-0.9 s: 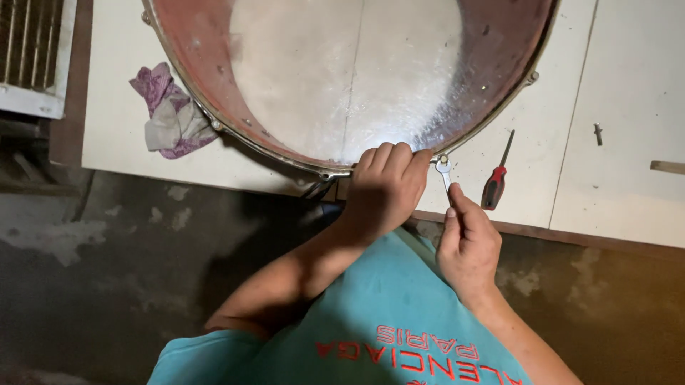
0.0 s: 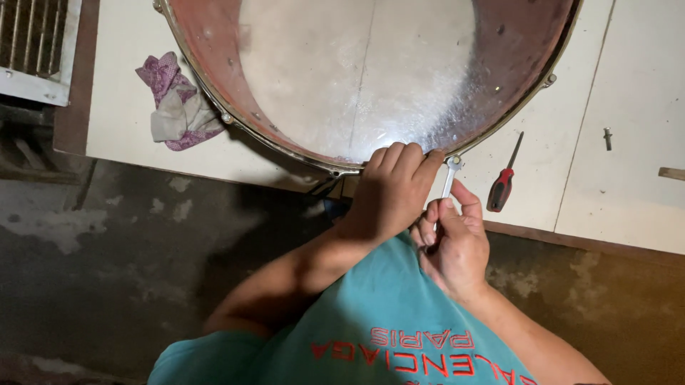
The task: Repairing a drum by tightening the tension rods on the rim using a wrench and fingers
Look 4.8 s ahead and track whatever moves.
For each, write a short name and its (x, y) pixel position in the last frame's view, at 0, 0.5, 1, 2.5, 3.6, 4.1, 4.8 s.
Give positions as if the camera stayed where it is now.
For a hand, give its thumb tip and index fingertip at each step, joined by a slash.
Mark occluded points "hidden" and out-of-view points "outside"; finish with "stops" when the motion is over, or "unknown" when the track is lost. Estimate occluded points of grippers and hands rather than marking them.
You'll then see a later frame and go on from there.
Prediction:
small silver open-end wrench: (448, 183) (452, 182) (477, 156) (450, 186) (447, 187) (447, 181) (483, 158)
left hand: (432, 161)/(438, 154) (423, 161)/(430, 155) (424, 160)/(439, 157) (424, 159)/(423, 160) (421, 160)/(423, 158) (421, 162)/(425, 156) (424, 159)/(432, 156)
right hand: (445, 200)/(452, 185) (451, 197)/(461, 183) (524, 152)/(487, 150) (452, 203)/(459, 178) (444, 203)/(453, 185) (444, 196)/(455, 182) (508, 173)/(484, 159)

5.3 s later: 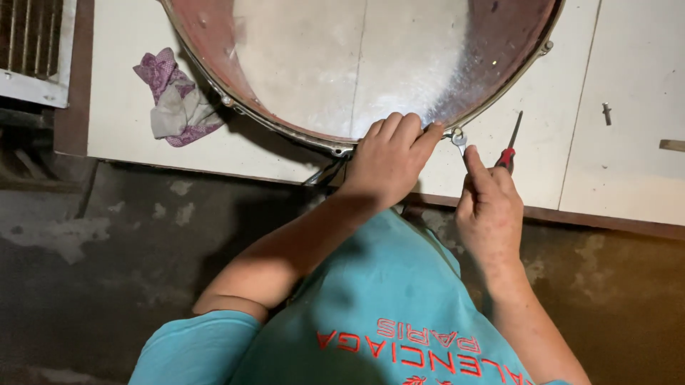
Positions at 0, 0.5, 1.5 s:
small silver open-end wrench: (463, 152) (452, 151) (487, 142)
right hand: (473, 183)/(471, 150) (448, 170)/(458, 150) (507, 164)/(490, 135)

